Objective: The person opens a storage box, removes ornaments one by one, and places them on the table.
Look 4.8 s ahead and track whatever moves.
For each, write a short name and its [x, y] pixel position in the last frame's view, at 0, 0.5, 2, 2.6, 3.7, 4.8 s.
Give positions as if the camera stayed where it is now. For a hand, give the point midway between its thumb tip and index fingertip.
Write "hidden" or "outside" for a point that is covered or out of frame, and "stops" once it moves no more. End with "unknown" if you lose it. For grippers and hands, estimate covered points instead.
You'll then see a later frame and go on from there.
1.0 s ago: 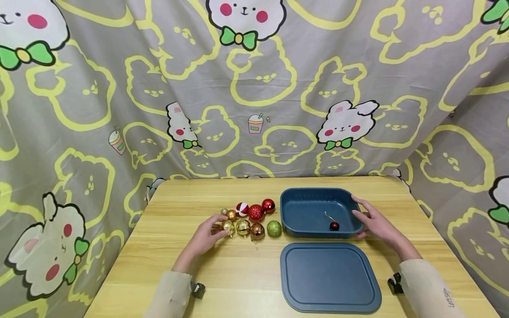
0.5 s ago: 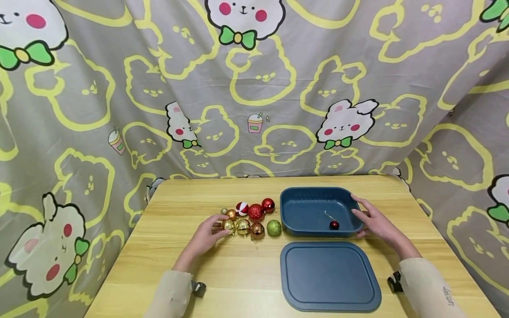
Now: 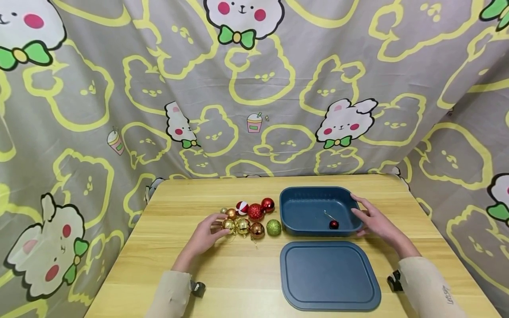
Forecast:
left hand: [228, 226] [228, 216] [322, 213] [340, 220] [342, 229] [343, 231]

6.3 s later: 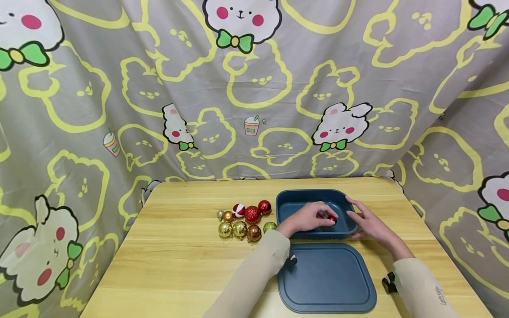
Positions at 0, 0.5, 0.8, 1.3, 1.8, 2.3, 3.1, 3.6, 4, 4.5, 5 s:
small shiny dark red ball ornament: [332, 218] [326, 215] [321, 213] [313, 211] [300, 209] [285, 210] [254, 211] [237, 212] [227, 215] [217, 219] [213, 222]
left hand: [338, 222] [331, 219] [326, 216] [317, 213] [305, 212] [289, 211] [257, 211] [241, 213] [229, 217] [219, 220] [216, 224]

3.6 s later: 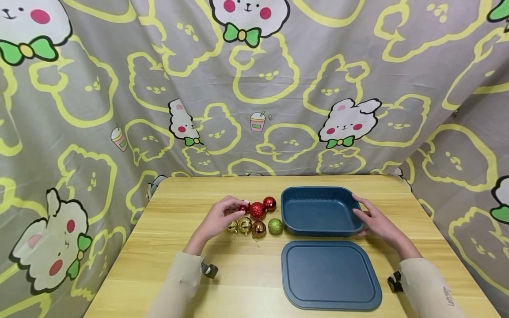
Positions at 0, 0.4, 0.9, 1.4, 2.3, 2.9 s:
small shiny dark red ball ornament: [243, 208] [232, 212] [223, 215] [218, 218] [218, 222] [220, 224]
left hand: [246, 210] [235, 213] [225, 216] [221, 219] [220, 225] [221, 226]

